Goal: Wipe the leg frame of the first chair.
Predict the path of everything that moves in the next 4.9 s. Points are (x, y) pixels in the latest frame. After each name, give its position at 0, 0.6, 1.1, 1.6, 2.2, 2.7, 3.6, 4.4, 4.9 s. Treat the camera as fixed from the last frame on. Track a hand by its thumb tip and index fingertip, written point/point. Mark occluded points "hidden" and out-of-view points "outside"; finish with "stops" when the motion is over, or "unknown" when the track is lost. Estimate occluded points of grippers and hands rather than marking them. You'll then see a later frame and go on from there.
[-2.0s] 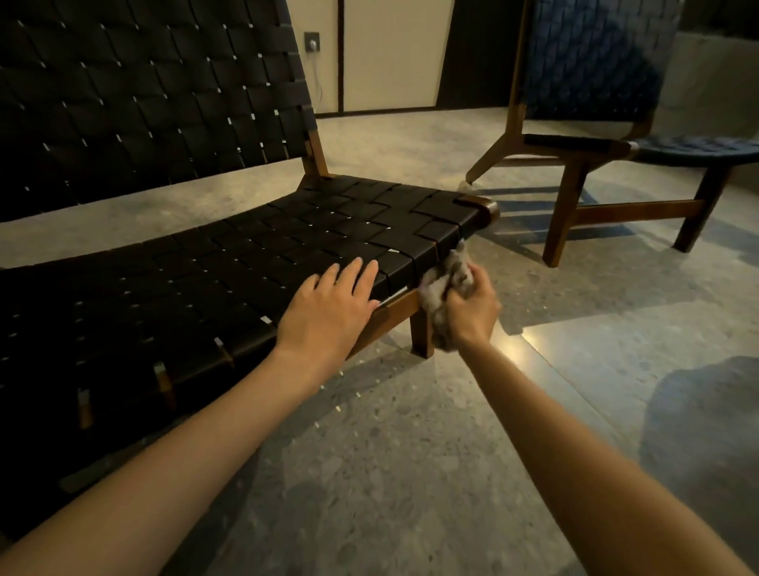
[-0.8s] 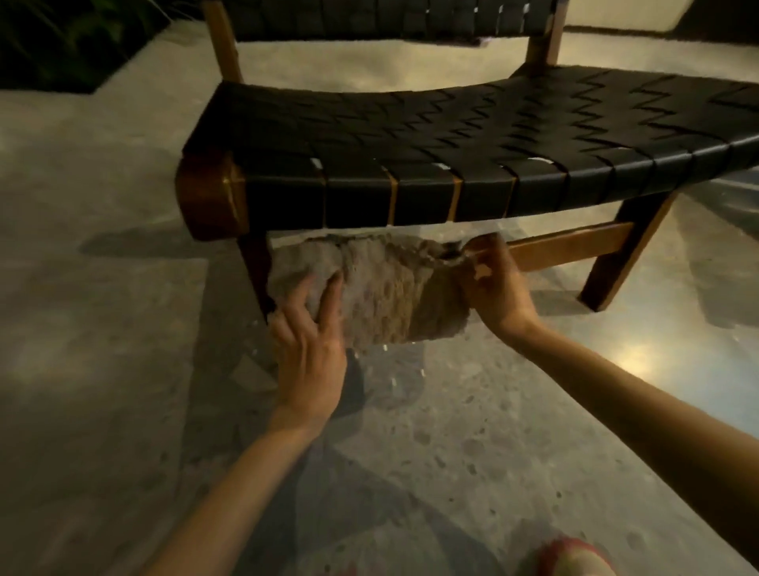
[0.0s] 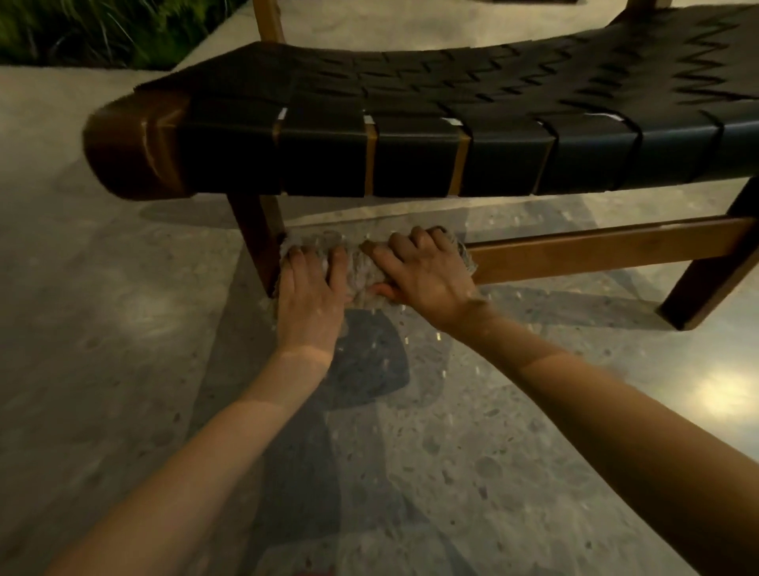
grey cleaning cloth: (365, 268) (585, 252) (652, 242) (445, 264) (373, 271) (553, 253) (683, 239) (512, 261) (358, 281)
left hand: (337, 286)/(328, 252) (557, 261)/(573, 213) (622, 256)/(645, 205) (416, 295)/(418, 240) (347, 305)/(327, 255) (520, 278)/(527, 228) (655, 241)/(678, 206) (462, 278)/(493, 236) (313, 273)/(340, 244)
right hand: (374, 283)/(375, 242) (594, 258)/(602, 225) (652, 249)/(675, 221) (454, 277)/(477, 239) (388, 291)/(399, 242) (557, 265)/(577, 226) (705, 227)/(747, 234) (524, 256)/(586, 254) (342, 305)/(397, 267)

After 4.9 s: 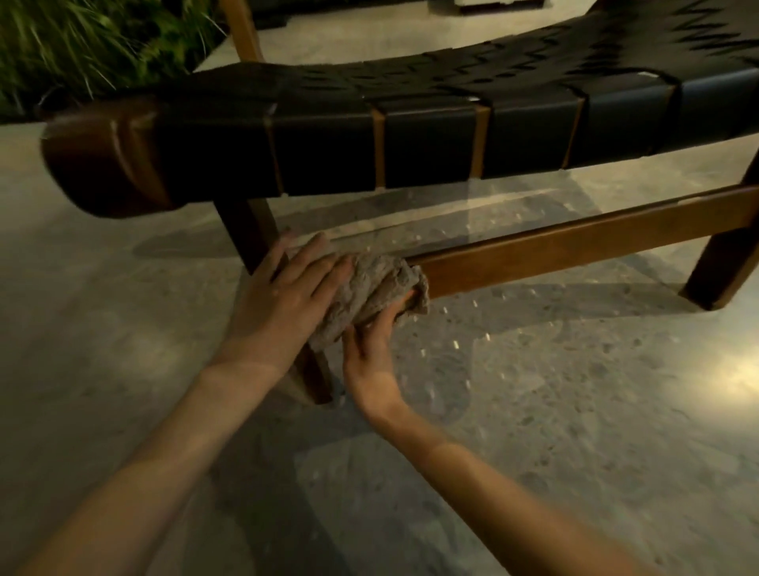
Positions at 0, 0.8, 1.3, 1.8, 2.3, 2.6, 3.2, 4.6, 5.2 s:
grey cleaning cloth: (359, 295) (426, 274) (260, 271) (253, 234) (263, 257) (293, 315) (298, 344) (312, 392) (596, 291)
left hand: (310, 291)/(336, 258) (377, 281)/(397, 243) (214, 299)/(195, 284) (234, 247)/(233, 213) (254, 280)/(247, 247) (285, 340)/(271, 311) (287, 350)/(286, 323) (303, 383)/(287, 372) (583, 293)/(558, 266)
right hand: (345, 322)/(399, 275) (446, 293)/(492, 255) (292, 269)/(305, 227) (248, 248)/(247, 221) (264, 281)/(261, 232) (300, 348)/(291, 298) (294, 351)/(290, 340) (321, 389)/(324, 390) (610, 297)/(634, 254)

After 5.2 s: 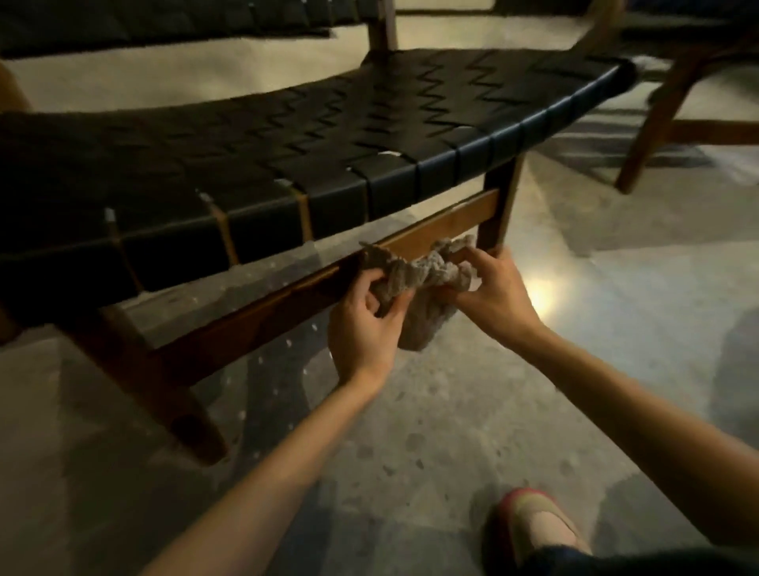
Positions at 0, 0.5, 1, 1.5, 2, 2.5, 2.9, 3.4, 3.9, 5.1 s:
grey cleaning cloth: (422, 285) (530, 218) (529, 165) (511, 174) (504, 150) (500, 166) (501, 132) (504, 170) (534, 202) (498, 236)
left hand: (414, 290)/(395, 274) (522, 211)/(508, 201) (514, 173)/(508, 151) (496, 177)/(495, 157) (464, 189)/(459, 183) (471, 191)/(466, 189) (468, 193)/(465, 192) (485, 189)/(487, 163) (535, 208)/(531, 199) (497, 235)/(490, 232)
right hand: (432, 287)/(439, 253) (546, 212)/(554, 201) (541, 165)/(543, 151) (509, 180)/(513, 162) (514, 150)/(524, 134) (500, 176)/(512, 155) (518, 110)/(530, 101) (506, 179)/(509, 174) (555, 208)/(552, 206) (512, 224)/(495, 226)

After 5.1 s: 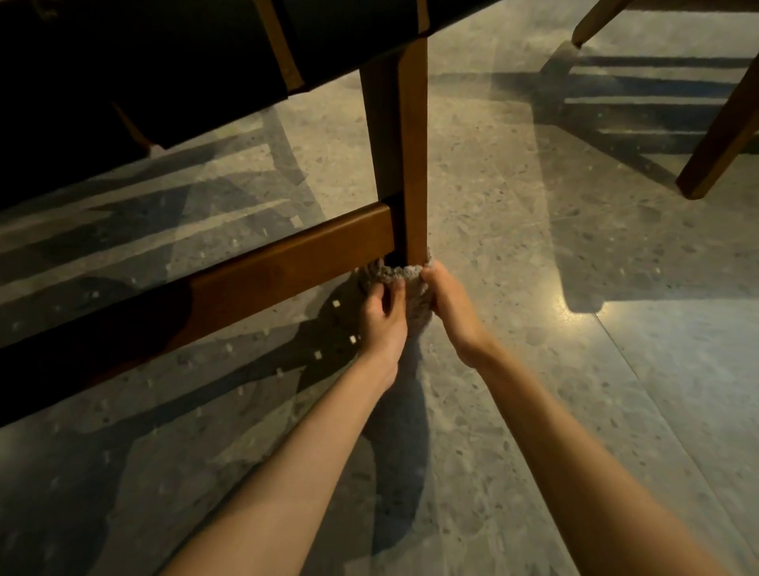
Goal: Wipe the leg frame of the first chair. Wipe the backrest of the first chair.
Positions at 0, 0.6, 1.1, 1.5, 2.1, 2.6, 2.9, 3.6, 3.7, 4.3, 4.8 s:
grey cleaning cloth: (403, 283) (411, 272) (410, 306) (429, 277) (488, 282) hidden hidden hidden hidden hidden hidden
left hand: (401, 281)/(401, 272) (405, 282)/(396, 257) (418, 319)/(425, 314) (431, 287)/(426, 265) (472, 301)/(457, 271) unknown
right hand: (423, 266)/(397, 268) (423, 253)/(402, 223) (432, 305)/(413, 286) (454, 276)/(441, 267) (507, 264)/(564, 238) unknown

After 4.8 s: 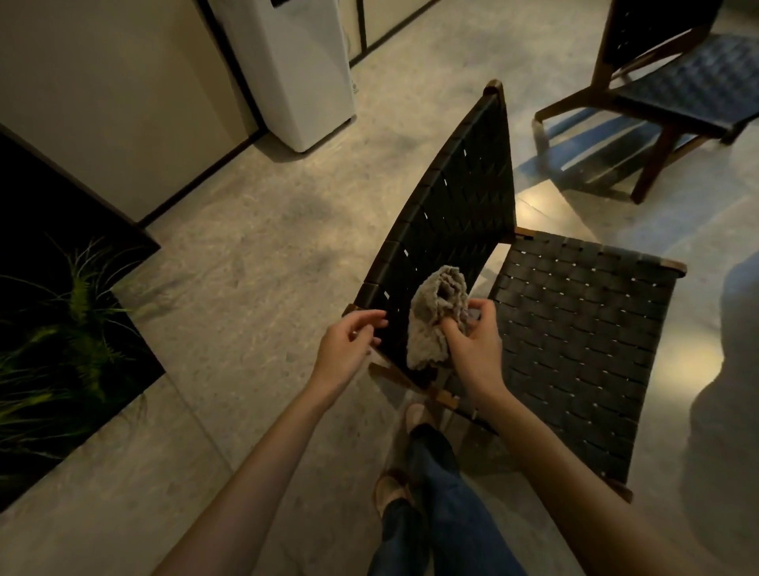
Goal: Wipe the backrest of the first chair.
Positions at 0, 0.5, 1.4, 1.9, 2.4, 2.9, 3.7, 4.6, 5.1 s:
grey cleaning cloth: (435, 315) (399, 269) (397, 289) (409, 323) (426, 352) (390, 308) (441, 341) (435, 318) (449, 314)
left hand: (369, 324)/(385, 310) (363, 279)/(364, 268) (373, 310)/(350, 298) (381, 330)/(353, 325) (391, 340)/(360, 335) (374, 347)/(356, 334) (413, 341)/(411, 321) (421, 334)/(420, 314) (425, 339)/(425, 319)
right hand: (443, 314)/(457, 301) (375, 264)/(397, 240) (390, 301)/(392, 276) (406, 332)/(403, 325) (422, 366)/(418, 358) (389, 316)/(379, 307) (441, 352)/(444, 347) (430, 329)/(430, 320) (449, 321)/(449, 315)

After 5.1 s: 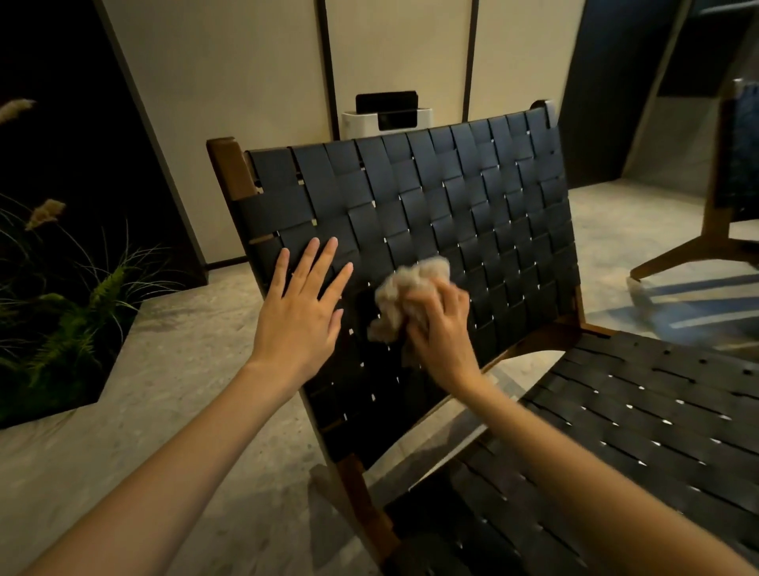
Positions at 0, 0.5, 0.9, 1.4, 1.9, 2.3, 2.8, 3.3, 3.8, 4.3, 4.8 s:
grey cleaning cloth: (409, 297) (398, 182) (436, 318) (430, 191) (446, 223) (481, 341) (455, 155) (501, 323) (483, 156) (510, 210) (536, 292)
left hand: (345, 300)/(350, 250) (353, 250)/(349, 196) (372, 273)/(375, 225) (388, 256)/(392, 210) (399, 233)/(401, 187) (414, 253)/(424, 217) (426, 218)/(423, 172) (450, 248)/(462, 214) (454, 224)/(462, 188) (458, 226)/(465, 189) (471, 232)/(483, 197)
right hand: (410, 320)/(406, 291) (380, 185)/(394, 169) (422, 328)/(433, 314) (425, 195)/(432, 163) (432, 228)/(437, 212) (472, 339)/(484, 326) (437, 146)/(446, 124) (483, 322)/(498, 310) (465, 137)/(478, 113) (498, 213)/(509, 197) (542, 287)/(551, 279)

